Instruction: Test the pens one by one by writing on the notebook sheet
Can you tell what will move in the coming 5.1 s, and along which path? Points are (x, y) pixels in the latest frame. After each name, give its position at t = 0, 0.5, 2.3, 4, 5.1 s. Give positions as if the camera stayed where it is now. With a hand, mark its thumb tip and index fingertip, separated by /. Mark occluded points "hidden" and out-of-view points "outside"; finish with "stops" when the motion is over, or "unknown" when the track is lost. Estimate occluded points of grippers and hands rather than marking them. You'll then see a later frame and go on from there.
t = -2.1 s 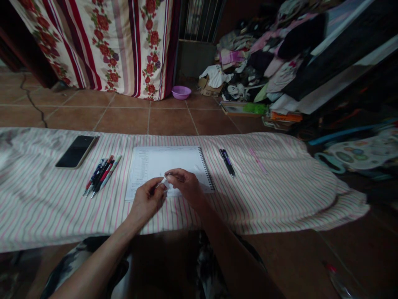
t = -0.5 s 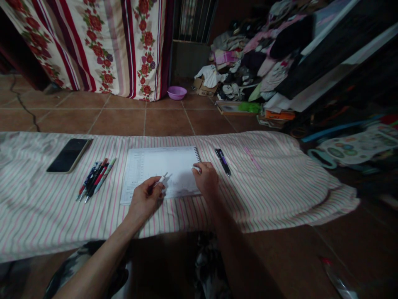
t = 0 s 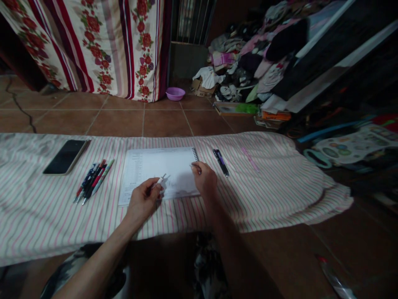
right hand: (194, 168)/(191, 164) (189, 165)/(187, 164) (173, 177)/(168, 175) (169, 182)/(167, 179) (170, 179)/(167, 176)

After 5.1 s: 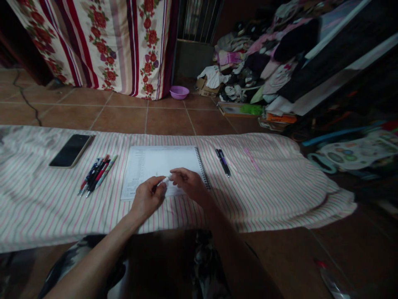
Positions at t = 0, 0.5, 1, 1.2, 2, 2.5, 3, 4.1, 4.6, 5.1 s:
right hand: (173, 176)/(169, 173) (173, 179)/(170, 176) (172, 178)/(174, 185) (172, 178)/(177, 188) (172, 174)/(174, 190) (173, 179)/(169, 173) (172, 179)/(168, 177) (172, 179)/(170, 180) (172, 178)/(172, 182) (170, 181)/(168, 180)

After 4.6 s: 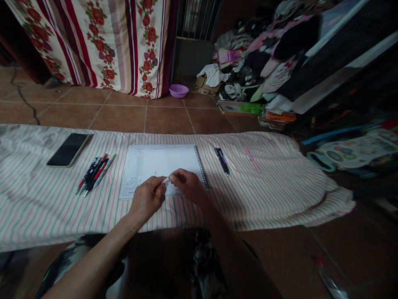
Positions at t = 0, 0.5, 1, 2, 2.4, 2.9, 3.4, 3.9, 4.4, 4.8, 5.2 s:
white pen with red band: (164, 182) (164, 181) (164, 192) hidden outside outside outside outside outside outside outside
left hand: (163, 184)/(167, 179) (164, 185)/(165, 176) (160, 195)/(163, 190) unknown
right hand: (171, 177)/(171, 181) (168, 180)/(167, 178) (178, 183)/(177, 182) unknown

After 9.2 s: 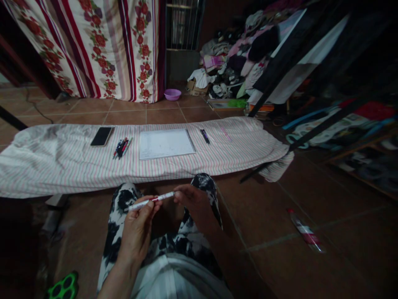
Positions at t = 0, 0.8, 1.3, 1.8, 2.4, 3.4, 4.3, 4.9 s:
white pen with red band: (152, 200) (151, 199) (151, 200) (151, 200) (151, 200) (150, 201) (148, 205) (139, 214)
left hand: (154, 201)/(151, 198) (153, 201)/(150, 198) (153, 200)/(149, 197) (153, 201)/(149, 198) (153, 201)/(150, 198) (152, 202)/(150, 199) (150, 206)/(148, 202) (140, 219)/(139, 211)
right hand: (175, 192)/(173, 192) (174, 194)/(172, 190) (174, 194)/(171, 190) (174, 194)/(171, 190) (174, 195)/(171, 192) (174, 194)/(172, 192) (173, 197)/(170, 195) (165, 205)/(164, 200)

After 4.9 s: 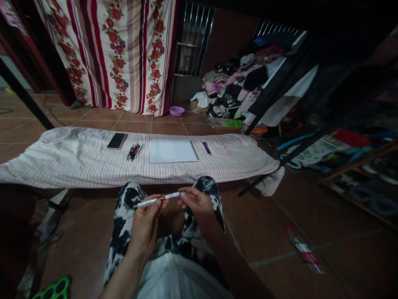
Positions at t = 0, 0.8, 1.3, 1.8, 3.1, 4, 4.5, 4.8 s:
white pen with red band: (160, 199) (180, 182) (171, 160) (173, 151) (194, 141) (189, 148) (188, 148) (183, 149)
left hand: (163, 200)/(159, 197) (165, 183)/(176, 178) (162, 161)/(168, 159) (170, 155)/(170, 151) (182, 157)/(185, 156) (182, 163)/(185, 161) (182, 160)/(185, 159) (182, 152)/(181, 148)
right hand: (180, 192)/(178, 191) (191, 175)/(191, 177) (181, 154)/(178, 155) (178, 142)/(175, 144) (190, 139)/(186, 143) (185, 147)/(183, 152) (184, 147)/(182, 150) (182, 148)/(179, 146)

